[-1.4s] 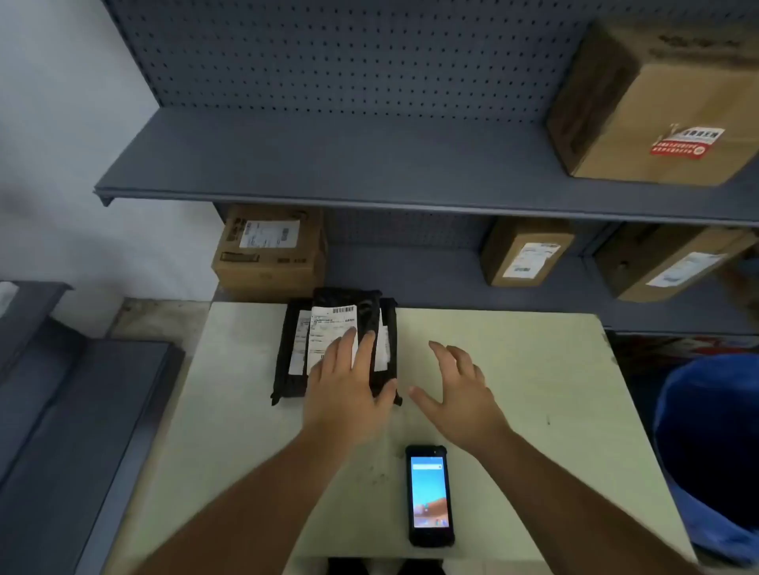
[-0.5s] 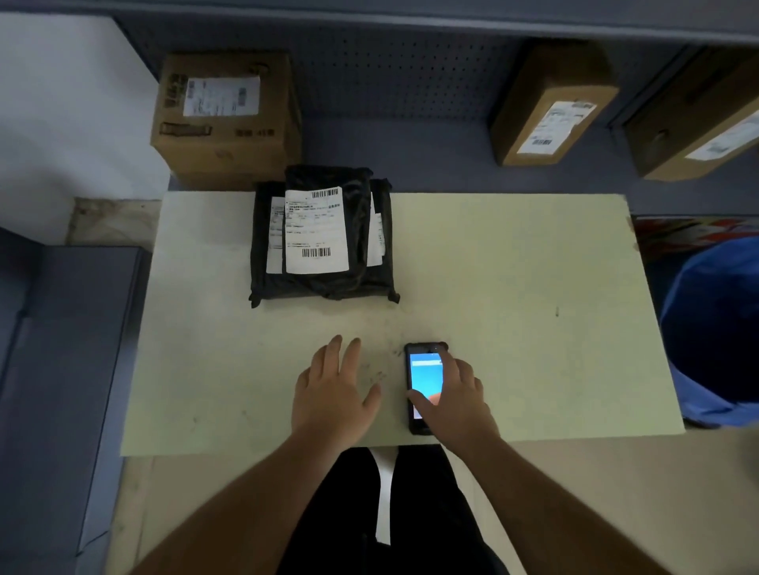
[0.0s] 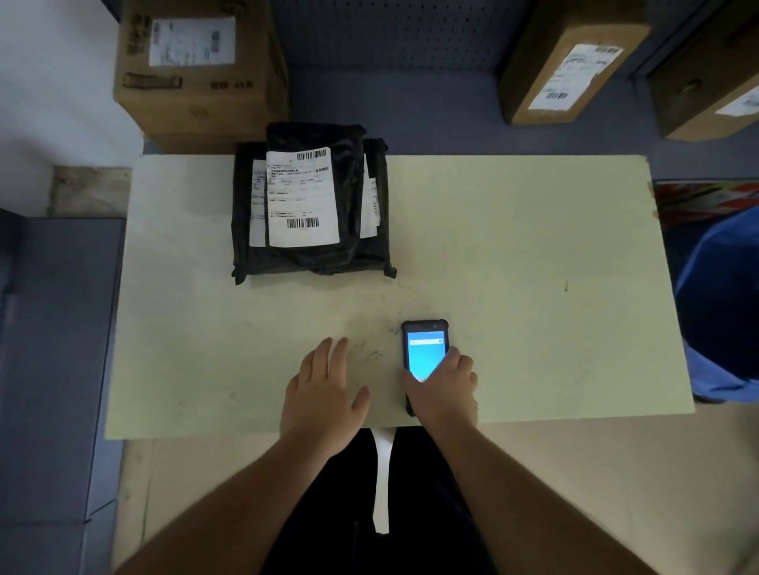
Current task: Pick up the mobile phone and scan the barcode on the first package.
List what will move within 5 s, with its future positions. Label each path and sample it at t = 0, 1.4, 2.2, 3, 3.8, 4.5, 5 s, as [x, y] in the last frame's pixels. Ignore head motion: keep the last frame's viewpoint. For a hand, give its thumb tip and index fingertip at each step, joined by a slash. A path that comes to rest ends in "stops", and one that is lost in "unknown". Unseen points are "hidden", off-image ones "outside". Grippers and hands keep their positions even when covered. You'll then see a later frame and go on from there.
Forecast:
black mobile phone: [427, 368] [426, 326] [434, 316] [459, 314] [469, 285] [457, 292] [451, 292]
black mailer bag with white label: [313, 197] [313, 197] [316, 190] [332, 188] [362, 189] stops
left hand: [365, 379]/[340, 334] [309, 254]/[256, 223] [342, 233]/[274, 230] [339, 246]/[291, 225] [361, 252]/[330, 224] stops
right hand: [405, 369]/[449, 350] [403, 340]/[440, 312] [415, 331]/[448, 301] [439, 332]/[465, 303] [452, 306]/[475, 283] [431, 309]/[459, 295] [428, 310]/[449, 296]

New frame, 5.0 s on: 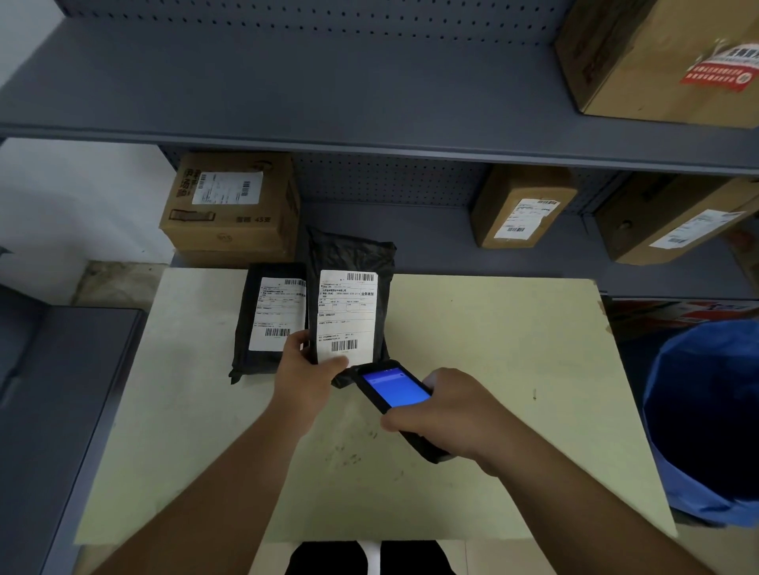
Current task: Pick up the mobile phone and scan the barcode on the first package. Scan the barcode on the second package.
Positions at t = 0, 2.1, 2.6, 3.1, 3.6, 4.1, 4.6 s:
black mobile phone: [407, 407] [577, 383] [544, 383] [452, 376] [356, 378] [321, 373] [329, 380]
black mailer bag with white label: [350, 307] hidden [520, 326] stops
right hand: [387, 423]/[411, 408] [566, 387]/[579, 381] [534, 390]/[549, 384] [437, 386]/[454, 372] [334, 390]/[361, 374] [302, 384]/[334, 364] [308, 389]/[336, 365]

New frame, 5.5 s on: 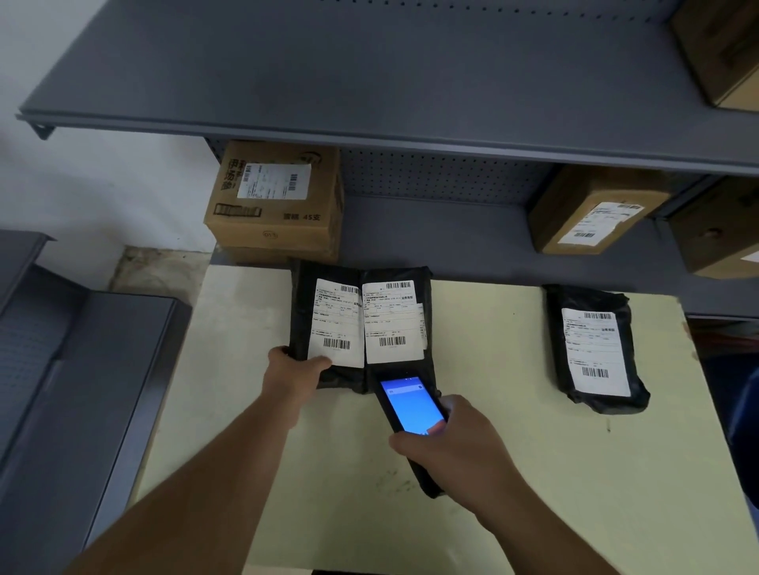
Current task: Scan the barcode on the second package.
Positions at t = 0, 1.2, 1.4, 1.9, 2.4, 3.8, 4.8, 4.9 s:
black mobile phone: [420, 427] [442, 434] [444, 435] [452, 436] [463, 436] [623, 432] [600, 430] [583, 429]
black mailer bag with white label: [331, 324] [356, 297] [367, 297] [373, 294] [388, 293] [522, 326] [536, 338] [536, 338]
left hand: [326, 362]/[297, 356] [350, 365]/[321, 334] [359, 366]/[330, 332] [364, 363]/[335, 329] [379, 359]/[350, 327] [523, 371]/[495, 357] [508, 367]/[473, 331] [494, 365]/[461, 328]
right hand: [397, 440]/[424, 423] [415, 456]/[443, 429] [417, 450]/[445, 434] [420, 449]/[450, 431] [437, 451]/[463, 430] [606, 436]/[622, 433] [585, 436]/[600, 432] [568, 437]/[584, 431]

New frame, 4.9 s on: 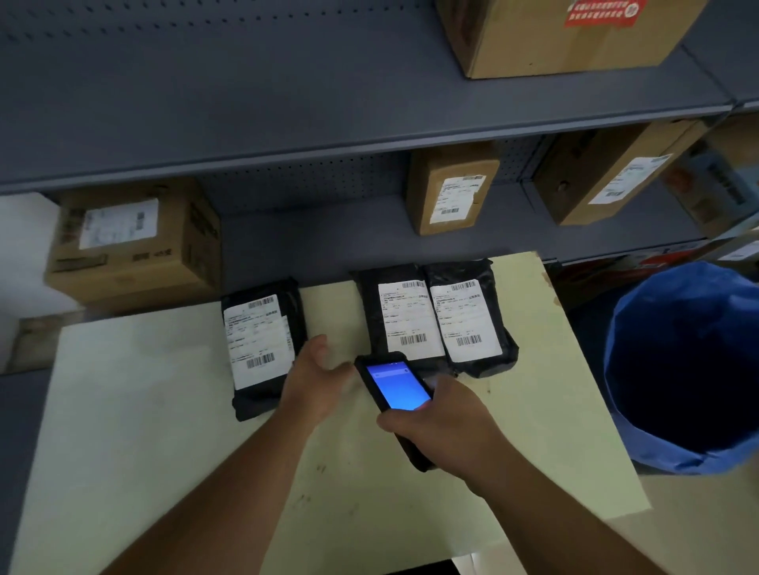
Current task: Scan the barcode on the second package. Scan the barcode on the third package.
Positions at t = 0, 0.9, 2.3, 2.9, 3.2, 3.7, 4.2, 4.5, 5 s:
black mobile phone: [406, 408] [320, 421] [340, 428] [318, 428] [298, 435] [272, 447] [250, 460] [251, 459] [316, 462]
black mailer bag with white label: [264, 346] [256, 342] [273, 337] [246, 343] [225, 340] [215, 348] [204, 354] [202, 352] [250, 323]
left hand: [351, 361]/[322, 332] [273, 372]/[241, 380] [284, 377]/[239, 366] [265, 396]/[266, 374] [249, 397]/[246, 369] [243, 408]/[240, 372] [233, 420]/[235, 383] [232, 419]/[234, 382] [277, 378]/[271, 350]
right hand: [387, 420]/[412, 408] [295, 436]/[329, 418] [316, 439]/[348, 427] [290, 444]/[326, 425] [271, 455]/[310, 429] [244, 470]/[286, 442] [223, 483]/[269, 453] [225, 483]/[267, 452] [293, 482]/[331, 453]

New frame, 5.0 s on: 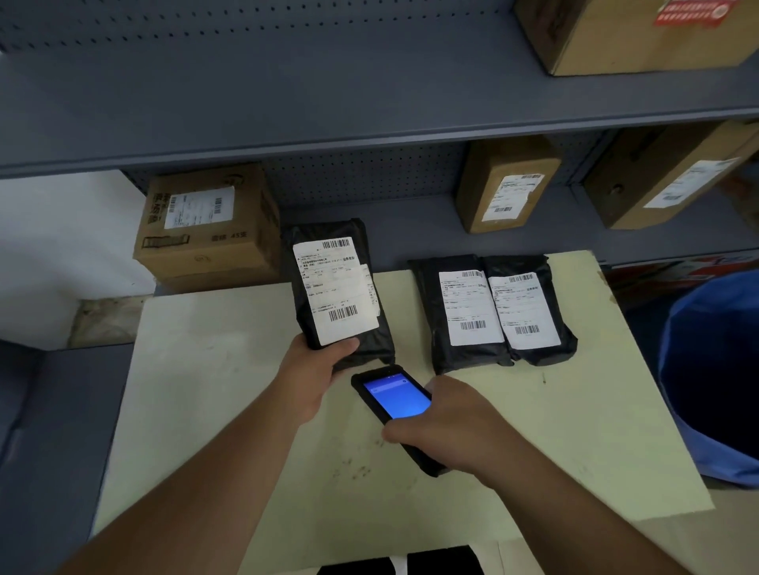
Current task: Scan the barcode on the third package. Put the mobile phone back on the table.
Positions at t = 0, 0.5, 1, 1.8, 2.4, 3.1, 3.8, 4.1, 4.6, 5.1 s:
black mobile phone: [406, 417] [500, 422] [572, 422] [552, 426] [458, 431] [410, 465] [409, 480] [407, 486] stops
black mailer bag with white label: [337, 293] [434, 283] [497, 285] [505, 294] stops
left hand: [356, 346]/[352, 320] [452, 332]/[445, 311] [515, 327]/[501, 311] [504, 311]/[457, 315] [376, 354]/[347, 353] [340, 432]/[314, 409] [331, 464]/[313, 436] [329, 464]/[314, 436] [321, 466]/[311, 436] [339, 443]/[327, 410]
right hand: [388, 431]/[416, 412] [483, 435]/[507, 423] [557, 432]/[577, 425] [537, 436]/[555, 425] [440, 446]/[466, 431] [389, 476]/[422, 457] [389, 489]/[430, 462] [383, 492]/[429, 463] [382, 473]/[432, 444] [383, 434]/[416, 401]

